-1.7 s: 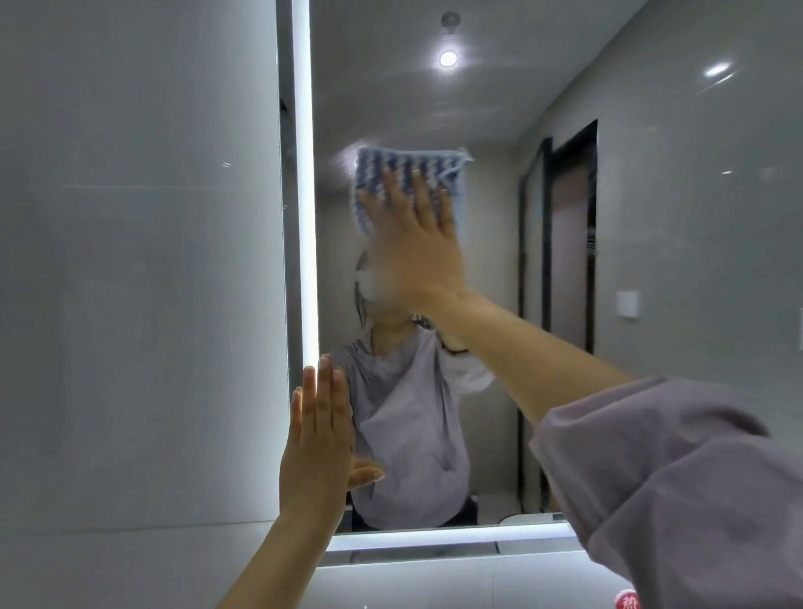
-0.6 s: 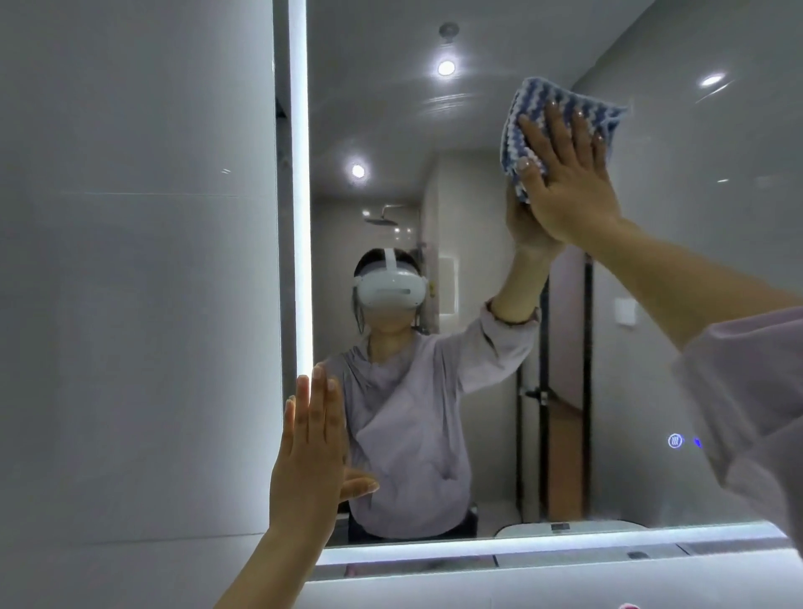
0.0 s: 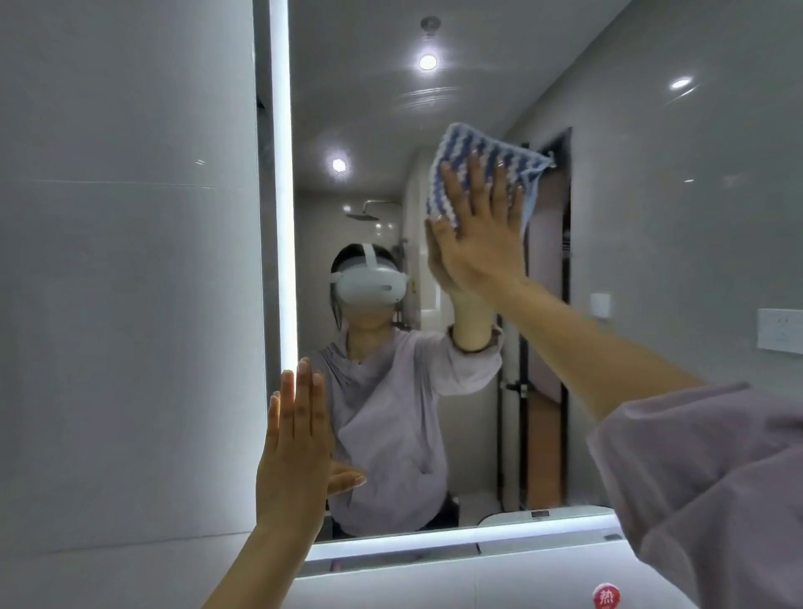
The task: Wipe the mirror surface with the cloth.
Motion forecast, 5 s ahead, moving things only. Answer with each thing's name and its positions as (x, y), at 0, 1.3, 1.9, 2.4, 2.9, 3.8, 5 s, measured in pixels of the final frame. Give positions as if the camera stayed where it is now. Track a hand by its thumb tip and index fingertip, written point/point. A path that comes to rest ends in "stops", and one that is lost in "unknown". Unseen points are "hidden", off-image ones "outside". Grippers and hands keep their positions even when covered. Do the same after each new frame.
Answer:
blue and white zigzag cloth: (486, 181) (628, 273) (448, 296) (450, 320) (627, 332) (641, 346) (606, 491)
left hand: (371, 484)/(317, 392) (366, 501)/(315, 389) (368, 505)/(318, 384) (363, 499)/(317, 388) (390, 459)/(311, 388) (551, 477)/(501, 406) (546, 437)/(500, 388)
right hand: (434, 209)/(455, 159) (593, 296)/(605, 256) (401, 327)/(416, 276) (424, 354)/(424, 308) (595, 356)/(591, 318) (615, 376)/(622, 331) (601, 533)/(582, 490)

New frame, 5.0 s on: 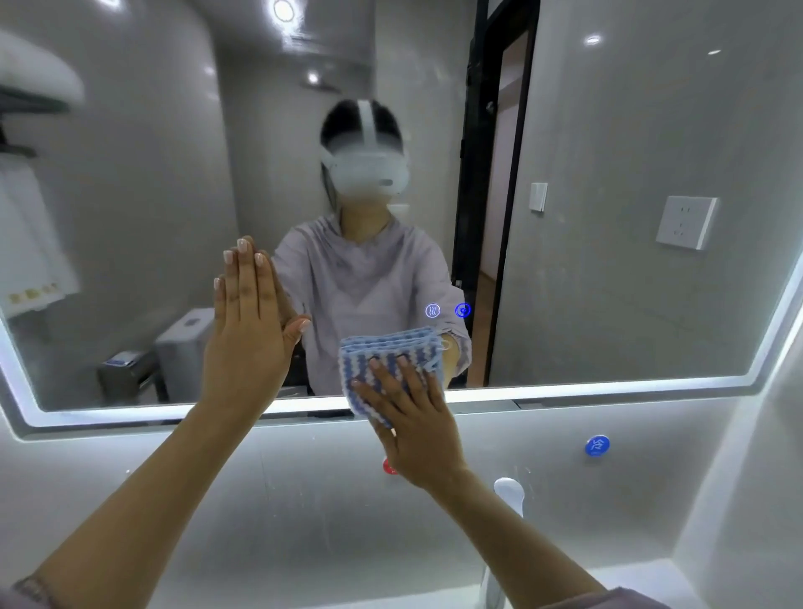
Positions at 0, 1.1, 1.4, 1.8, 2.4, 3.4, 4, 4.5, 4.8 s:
blue and white zigzag cloth: (393, 373) (410, 383) (361, 389) (481, 361) (579, 346) (556, 218) (405, 198) (587, 175) (613, 175)
left hand: (308, 315)/(253, 259) (307, 315)/(253, 258) (305, 315)/(253, 256) (297, 298)/(254, 263) (302, 308)/(254, 261) (305, 314)/(254, 263) (301, 310)/(253, 265) (305, 302)/(256, 264) (293, 291)/(259, 271)
right hand: (376, 410)/(365, 371) (375, 423)/(376, 375) (339, 430)/(333, 385) (449, 387)/(450, 346) (539, 362)/(559, 331) (509, 245)/(528, 201) (372, 237)/(366, 183) (542, 201)/(557, 156) (564, 192)/(589, 160)

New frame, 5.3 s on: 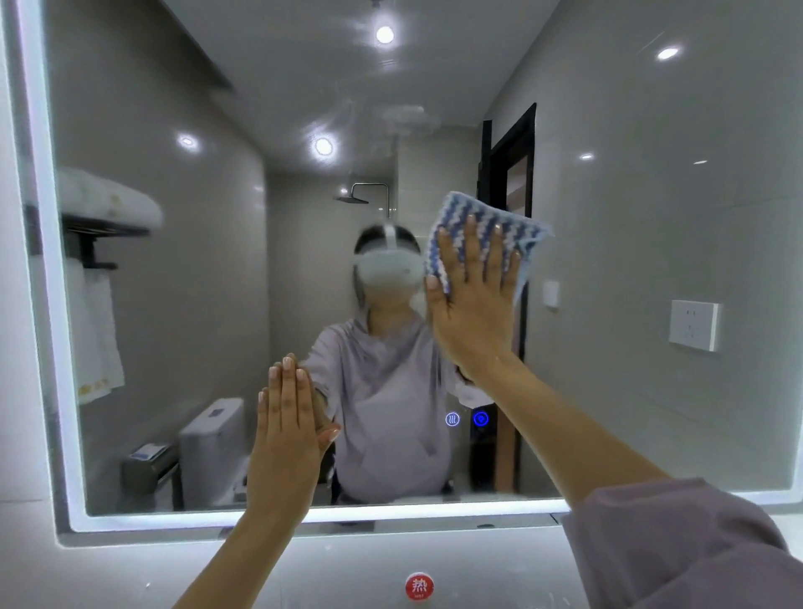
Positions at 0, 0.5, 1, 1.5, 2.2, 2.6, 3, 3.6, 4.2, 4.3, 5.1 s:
blue and white zigzag cloth: (483, 246) (395, 242) (536, 204) (536, 208) (384, 198) (353, 181) (460, 167) (537, 174) (344, 161) (344, 158) (577, 135)
left hand: (334, 409)/(294, 383) (335, 409)/(295, 382) (334, 408)/(293, 378) (357, 345)/(307, 276) (356, 348)/(309, 285) stops
right hand: (432, 274)/(452, 229) (377, 288)/(363, 246) (491, 236)/(507, 188) (491, 240)/(507, 189) (349, 240)/(344, 188) (336, 226)/(320, 178) (428, 200)/(429, 156) (489, 197)/(514, 152) (312, 202)/(302, 150) (315, 198)/(303, 147) (529, 160)/(552, 110)

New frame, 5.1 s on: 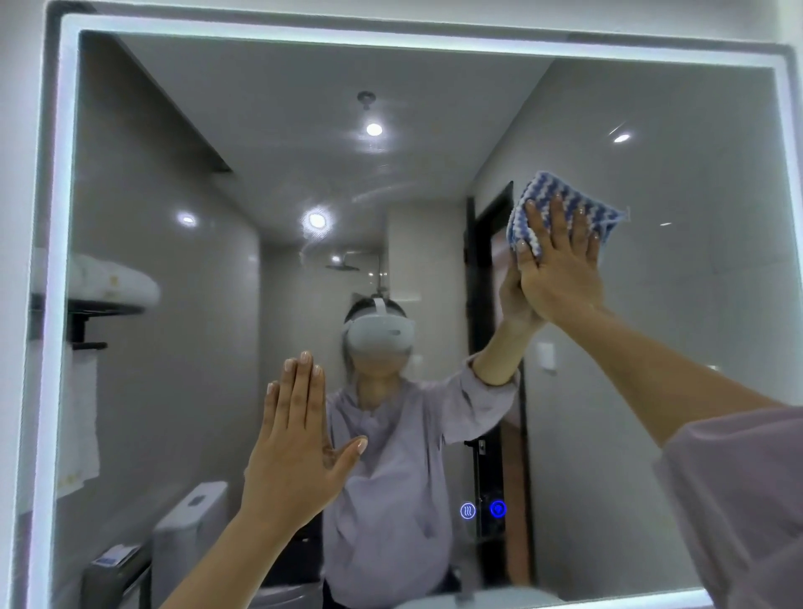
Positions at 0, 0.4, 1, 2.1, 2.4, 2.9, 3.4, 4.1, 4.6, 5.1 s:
blue and white zigzag cloth: (562, 222) (455, 234) (316, 239) (581, 218) (486, 255) (421, 296) (598, 300) (605, 307) (606, 313) (606, 314)
left hand: (361, 438)/(311, 371) (361, 437)/(311, 371) (361, 433)/(310, 371) (363, 439)/(312, 371) (363, 440)/(313, 371) (363, 438)/(310, 371) (363, 441)/(313, 370) (379, 434)/(313, 374) (512, 424)/(448, 367) (558, 408)/(507, 341)
right hand: (520, 244)/(537, 201) (413, 264)/(421, 213) (294, 280)/(273, 239) (538, 239)/(556, 197) (446, 284)/(460, 237) (398, 335)/(388, 290) (561, 323)/(574, 288) (568, 333)/(574, 290) (572, 347)/(572, 300) (571, 348)/(570, 302)

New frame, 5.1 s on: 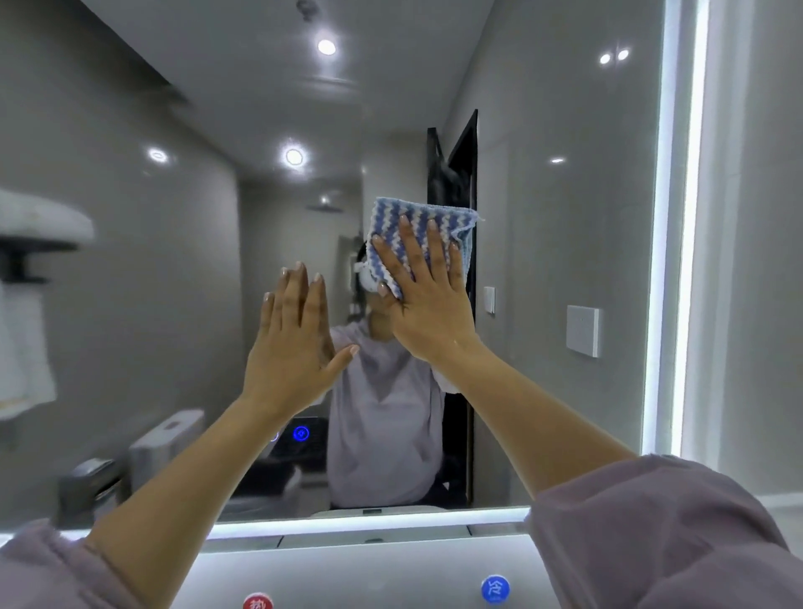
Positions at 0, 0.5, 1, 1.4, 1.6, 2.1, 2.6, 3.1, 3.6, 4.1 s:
blue and white zigzag cloth: (422, 246) (424, 298) (430, 439) (469, 421) (547, 417) (506, 433) (411, 453) (474, 457) (623, 446) (596, 411)
right hand: (383, 281)/(384, 233) (386, 332)/(389, 287) (404, 481)/(399, 432) (450, 461)/(438, 417) (521, 447)/(519, 404) (462, 465)/(480, 418) (382, 489)/(379, 445) (458, 499)/(442, 457) (593, 468)/(595, 427) (549, 427)/(572, 389)

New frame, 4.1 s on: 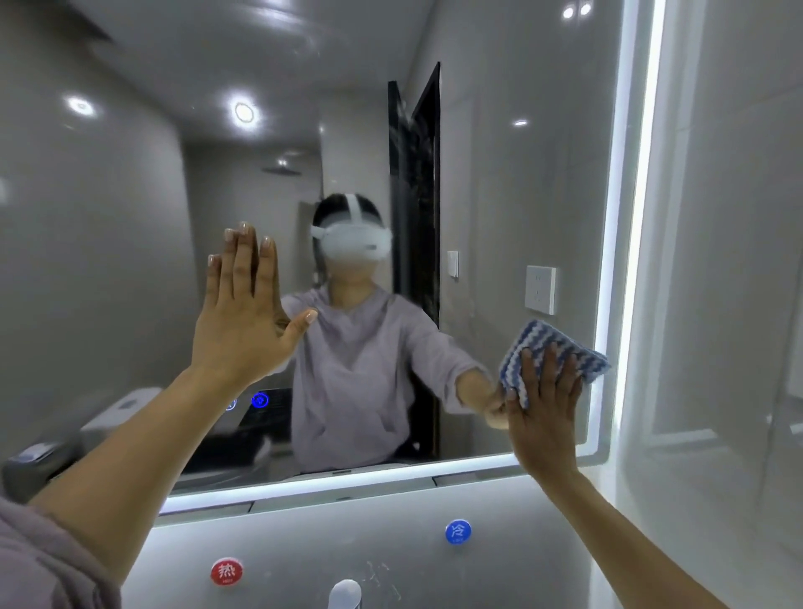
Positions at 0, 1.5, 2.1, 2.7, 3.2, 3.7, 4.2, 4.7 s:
blue and white zigzag cloth: (551, 364) (546, 263) (448, 267) (387, 254) (543, 229) (488, 253) (333, 233) (431, 191)
right hand: (508, 382)/(529, 345) (511, 287)/(520, 248) (412, 304)/(413, 254) (367, 294)/(353, 251) (504, 258)/(520, 215) (443, 287)/(460, 240) (299, 274)/(294, 223) (401, 231)/(401, 185)

